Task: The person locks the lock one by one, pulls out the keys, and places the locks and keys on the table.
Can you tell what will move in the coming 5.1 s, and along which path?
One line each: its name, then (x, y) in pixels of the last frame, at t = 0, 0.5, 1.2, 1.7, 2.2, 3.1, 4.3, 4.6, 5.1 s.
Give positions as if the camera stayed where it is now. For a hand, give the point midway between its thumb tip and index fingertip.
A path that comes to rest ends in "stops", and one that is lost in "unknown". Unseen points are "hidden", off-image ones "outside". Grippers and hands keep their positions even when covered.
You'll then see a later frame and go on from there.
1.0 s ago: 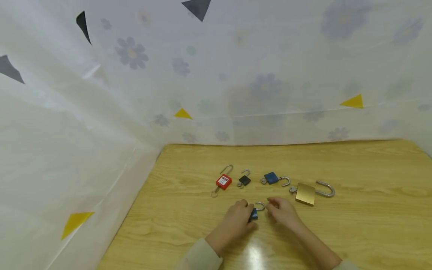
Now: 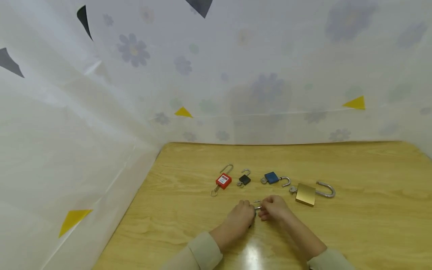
blue padlock: (256, 211) (258, 208) (269, 214) (272, 216) (273, 218) (273, 225) (271, 222) (268, 217) (264, 207)
keys with black tag: (252, 227) (255, 230) (266, 230) (269, 233) (272, 238) (272, 247) (270, 242) (269, 235) (264, 226)
left hand: (251, 216) (262, 212) (276, 214) (279, 216) (278, 217) (279, 222) (278, 220) (274, 215) (269, 204)
right hand: (263, 205) (264, 195) (273, 196) (274, 198) (274, 203) (275, 214) (271, 208) (276, 201) (276, 217)

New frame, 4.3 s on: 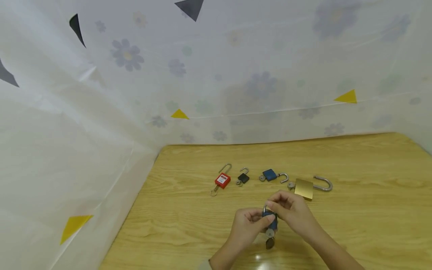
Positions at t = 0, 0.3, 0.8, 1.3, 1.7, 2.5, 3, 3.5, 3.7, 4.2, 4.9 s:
blue padlock: (270, 218) (267, 214) (262, 205) (264, 206) (264, 206) (265, 207) (262, 204) (259, 201) (256, 199) (243, 203) (238, 206)
keys with black tag: (270, 238) (269, 231) (264, 223) (259, 226) (264, 229) (264, 231) (265, 232) (264, 233) (261, 234) (250, 250) (243, 256)
left hand: (277, 216) (273, 212) (267, 201) (269, 202) (270, 202) (269, 202) (268, 201) (263, 196) (260, 195) (247, 197) (243, 201)
right hand: (269, 205) (274, 198) (275, 214) (268, 219) (269, 220) (268, 222) (268, 225) (266, 226) (263, 229) (251, 253) (244, 263)

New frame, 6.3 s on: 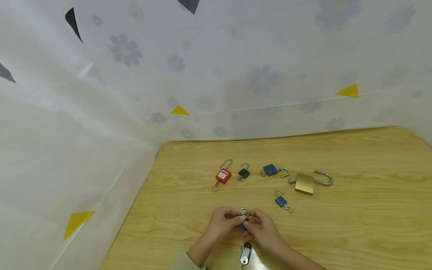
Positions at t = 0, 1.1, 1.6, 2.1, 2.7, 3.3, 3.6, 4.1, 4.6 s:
small blue padlock: (281, 201) (281, 201) (281, 201) (281, 201) (280, 201) (277, 197) (278, 190) (274, 195) (274, 213)
small silver key on ring: (288, 208) (288, 208) (288, 208) hidden hidden hidden (282, 200) (278, 207) (279, 225)
left hand: (246, 218) (240, 222) (239, 223) (265, 199) (278, 203) (277, 199) (278, 190) (281, 197) (281, 211)
right hand: (245, 220) (243, 221) (244, 217) (284, 191) (286, 199) (283, 199) (281, 193) (278, 197) (281, 213)

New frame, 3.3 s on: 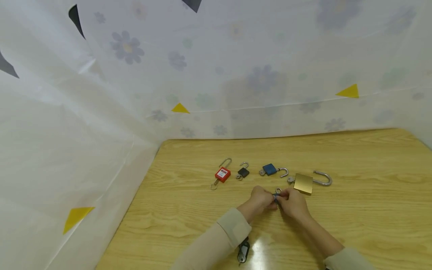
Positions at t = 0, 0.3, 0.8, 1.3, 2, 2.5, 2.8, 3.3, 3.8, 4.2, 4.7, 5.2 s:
small blue padlock: (276, 197) (277, 189) (273, 193) (272, 211) (273, 209) (273, 212) (275, 214) (273, 213) (273, 212) (274, 213) (275, 212) (275, 205)
small silver key on ring: hidden (280, 199) (276, 206) (277, 223) (277, 223) (275, 225) (277, 227) (274, 225) (273, 225) (274, 225) (275, 225) (276, 217)
left hand: (276, 198) (277, 189) (279, 196) (279, 209) (280, 209) (282, 211) (283, 214) (281, 213) (282, 211) (284, 212) (285, 212) (283, 203)
right hand: (281, 198) (280, 192) (277, 196) (279, 212) (281, 201) (275, 200) (274, 200) (273, 199) (273, 202) (276, 207) (276, 205) (282, 192)

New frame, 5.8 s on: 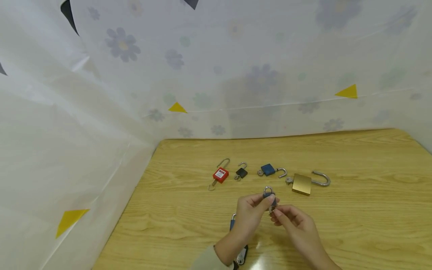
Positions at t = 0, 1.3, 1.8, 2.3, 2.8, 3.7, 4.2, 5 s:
small blue padlock: (269, 198) (272, 202) (268, 197) (250, 195) (250, 198) (253, 204) (267, 216) (265, 224)
small silver key on ring: (272, 211) (272, 216) (270, 219) (272, 238) (273, 249) stops
left hand: (277, 196) (280, 199) (275, 193) (256, 190) (256, 194) (260, 201) (274, 212) (266, 222)
right hand: (276, 210) (276, 216) (274, 219) (277, 241) (278, 251) (277, 245) (271, 210) (269, 223)

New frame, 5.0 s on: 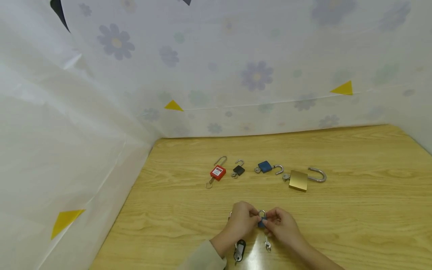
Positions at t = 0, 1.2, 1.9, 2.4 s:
left hand: (263, 219) (264, 221) (266, 210) (292, 178)
right hand: (266, 220) (268, 224) (285, 202) (305, 191)

